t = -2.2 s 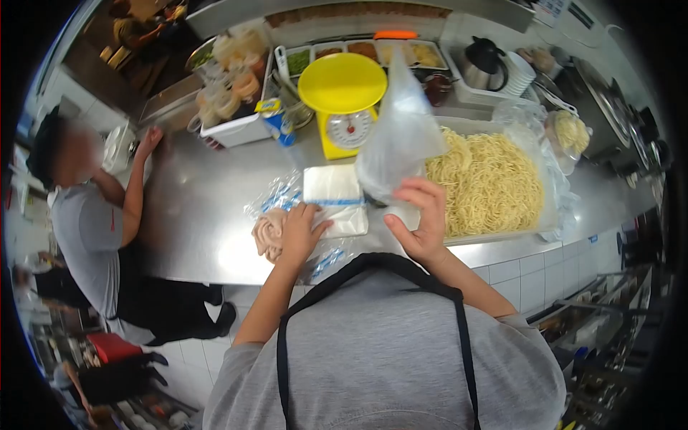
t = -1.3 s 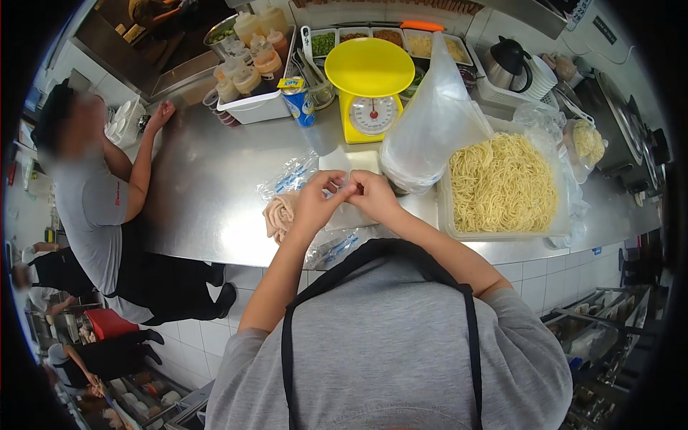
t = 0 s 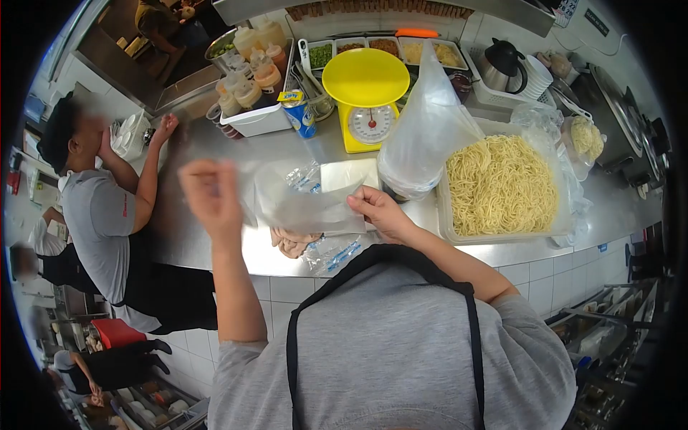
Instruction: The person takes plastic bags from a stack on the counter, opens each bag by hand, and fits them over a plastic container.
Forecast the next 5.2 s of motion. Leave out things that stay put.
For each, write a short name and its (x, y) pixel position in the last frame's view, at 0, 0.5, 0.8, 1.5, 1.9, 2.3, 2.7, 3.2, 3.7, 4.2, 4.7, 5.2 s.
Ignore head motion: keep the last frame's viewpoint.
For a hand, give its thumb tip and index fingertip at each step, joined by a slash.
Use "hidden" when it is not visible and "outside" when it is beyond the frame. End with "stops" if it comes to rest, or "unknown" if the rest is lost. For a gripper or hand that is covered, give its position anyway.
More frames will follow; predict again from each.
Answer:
clear plastic bag: (301, 204) (394, 194) (570, 186) (446, 124) (457, 120) (457, 120) (457, 120) (457, 120) (457, 120) hidden hidden hidden
clear plastic bag: hidden hidden hidden hidden (424, 218) (429, 209) (423, 191) (439, 206) (431, 227) (447, 101) (426, 121) (427, 120)
left hand: (224, 160)/(218, 169) (331, 187)/(318, 193) (314, 237)/(298, 202) (393, 187)/(392, 163) (405, 204)/(398, 163) (419, 210)/(404, 153) (410, 204)/(405, 172) (400, 215)/(390, 183) (371, 175)/(357, 183) (411, 180)/(408, 138) (395, 184)/(387, 153) (426, 166)/(397, 99)
right hand: (349, 203)/(355, 208) (412, 187)/(439, 199) (454, 254)/(478, 205) (442, 190)/(443, 158) (438, 212)/(460, 177) (448, 203)/(449, 195) (442, 217)/(464, 204) (440, 232)/(447, 229) (474, 297)/(477, 289) (441, 190)/(451, 145) (434, 199)/(450, 155) (424, 169)/(437, 112)

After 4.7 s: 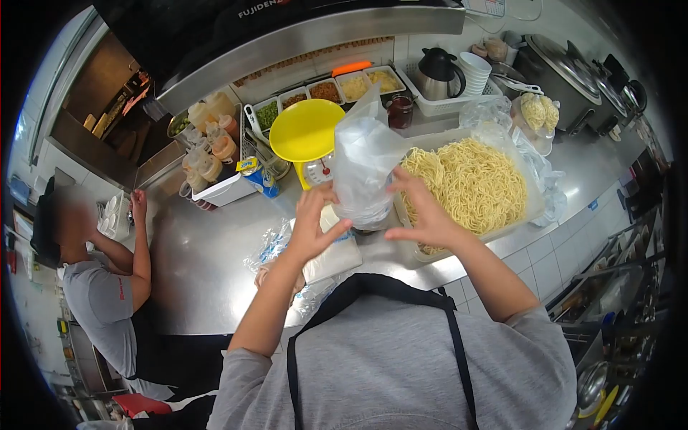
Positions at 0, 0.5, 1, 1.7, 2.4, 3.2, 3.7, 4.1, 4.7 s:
clear plastic bag: hidden hidden hidden hidden (319, 244) (310, 251) (296, 251) (275, 255) (296, 253)
beige cloth: (274, 277) (274, 277) (274, 277) (267, 288) (260, 283) stops
left hand: (350, 227)/(336, 200) (368, 205)/(330, 150) (320, 260)/(308, 255) (274, 281)/(267, 280) (327, 238)/(314, 236) (306, 244)/(300, 245) (270, 249)/(269, 251) (223, 235)/(230, 241) (285, 252)/(275, 252)
right hand: (387, 231)/(391, 186) (369, 207)/(372, 149) (383, 224)/(385, 204) (304, 293)/(307, 282) (345, 288)/(340, 282) (319, 251)/(327, 247) (327, 246)/(336, 249) (322, 245)/(327, 248) (338, 270)/(365, 270)

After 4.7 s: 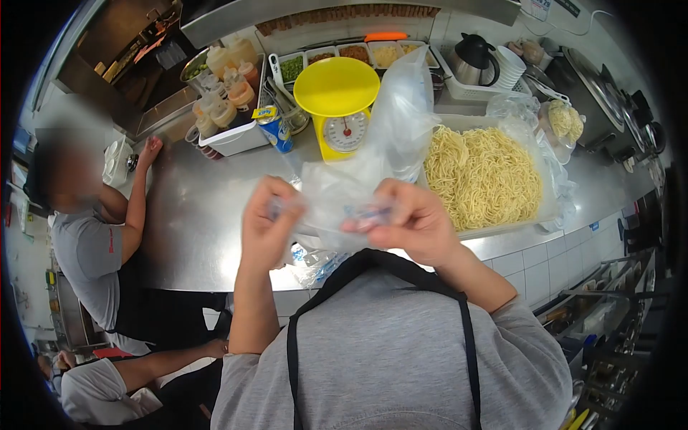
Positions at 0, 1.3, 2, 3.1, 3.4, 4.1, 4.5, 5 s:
clear plastic bag: (335, 202) (400, 118) (416, 101) (405, 111) (405, 111) hidden hidden hidden
clear plastic bag: hidden hidden hidden (379, 213) (432, 183) (425, 54) (394, 97) (392, 123)
left hand: (304, 205)/(293, 204) (374, 188)/(366, 162) (395, 166)/(357, 108) (347, 202)/(350, 180) (384, 215)/(372, 212) (369, 154)/(338, 152) (389, 181)/(378, 145) (363, 184)/(368, 170)
right hand: (374, 230)/(401, 235) (414, 192)/(417, 157) (418, 162)/(440, 108) (406, 213)/(417, 200) (387, 245)/(404, 220) (457, 154)/(492, 117) (404, 180)/(408, 137) (402, 191)/(412, 163)

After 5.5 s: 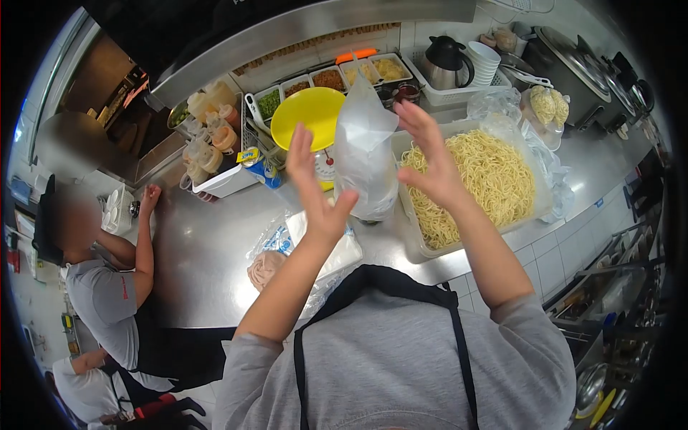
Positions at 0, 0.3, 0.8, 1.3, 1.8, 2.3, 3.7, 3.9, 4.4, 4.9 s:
clear plastic bag: (365, 148) (361, 135) (361, 155) stops
clear plastic bag: hidden hidden (323, 237) (312, 238) (321, 237) (318, 250) (317, 250) (317, 248) (318, 251) (313, 247)
left hand: (356, 189)/(299, 134) (385, 185)/(339, 144) (342, 250)/(326, 239) (321, 251)/(315, 248) (325, 240)/(321, 241) outside unknown
right hand: (390, 172)/(401, 110) (367, 170)/(367, 136) (394, 213)/(406, 182) (320, 241)/(328, 235) (324, 249)/(339, 241) (325, 253)/(337, 249) (326, 253)/(339, 246) (327, 254)/(340, 247) (326, 254)/(339, 247) (319, 268)/(326, 258)

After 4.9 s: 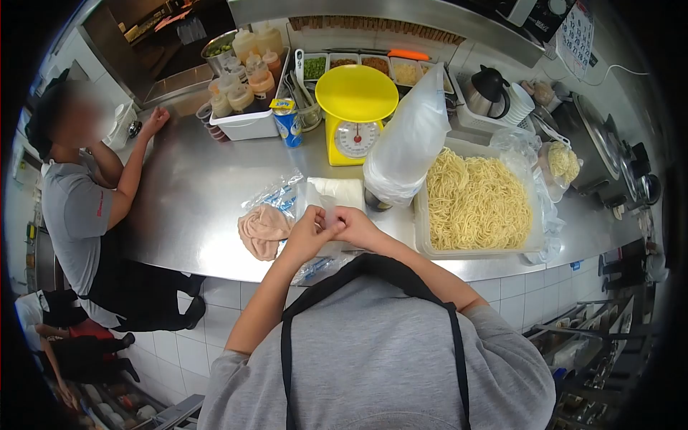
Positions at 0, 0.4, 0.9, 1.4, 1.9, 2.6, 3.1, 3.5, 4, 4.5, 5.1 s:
clear plastic bag: (323, 213) (301, 220) (298, 217) (315, 202) (420, 166) (449, 132) (410, 108) (426, 125) (421, 107) (412, 130) (413, 133)
clear plastic bag: hidden hidden hidden hidden hidden (394, 207) (394, 207) (394, 207) (394, 207) (394, 207) (388, 225)
left hand: (338, 228)/(323, 218) (263, 215)/(263, 221) (253, 201)/(248, 199) (295, 208)/(287, 188) (332, 253)/(320, 245) (395, 178)/(396, 152) (379, 179)/(370, 160) (388, 192)/(384, 180) (421, 150)/(398, 110) (387, 176)/(369, 138) (370, 232)/(373, 205)
right hand: (322, 235)/(331, 228) (348, 201)/(348, 208) (342, 204)/(344, 212) (339, 204)/(345, 205) (414, 229)/(420, 197) (406, 184)/(426, 146) (406, 178)/(409, 135) (402, 192)/(421, 165) (407, 131)/(444, 90) (398, 179)/(425, 144) (402, 198)/(406, 183)

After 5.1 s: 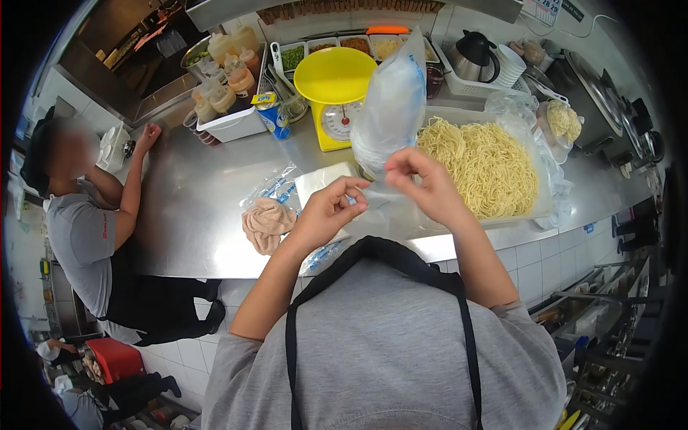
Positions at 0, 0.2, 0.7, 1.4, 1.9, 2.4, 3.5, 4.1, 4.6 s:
clear plastic bag: (378, 204) (370, 206) (379, 206) (376, 194) (361, 29) (400, 102) (392, 99) (392, 113) (392, 113)
clear plastic bag: hidden hidden hidden hidden hidden hidden hidden (335, 220) (309, 234)
beige cloth: (268, 224) (268, 224) (268, 224) (268, 224) (268, 224) (268, 224) (268, 224) (268, 224) (292, 231)
left hand: (364, 213)/(364, 186) (364, 201)/(364, 173) (357, 199)/(359, 183) (342, 171)/(330, 169) (351, 113)/(333, 98) (372, 162)/(364, 143) (403, 153)/(370, 114) (333, 216)/(331, 209) (286, 224)/(280, 227)
right hand: (390, 174)/(393, 158) (368, 211)/(364, 190) (383, 202)/(390, 192) (406, 217)/(431, 220) (447, 110)/(467, 65) (395, 165)/(405, 134) (394, 139)/(403, 118) (352, 223)/(347, 213) (309, 249)/(309, 230)

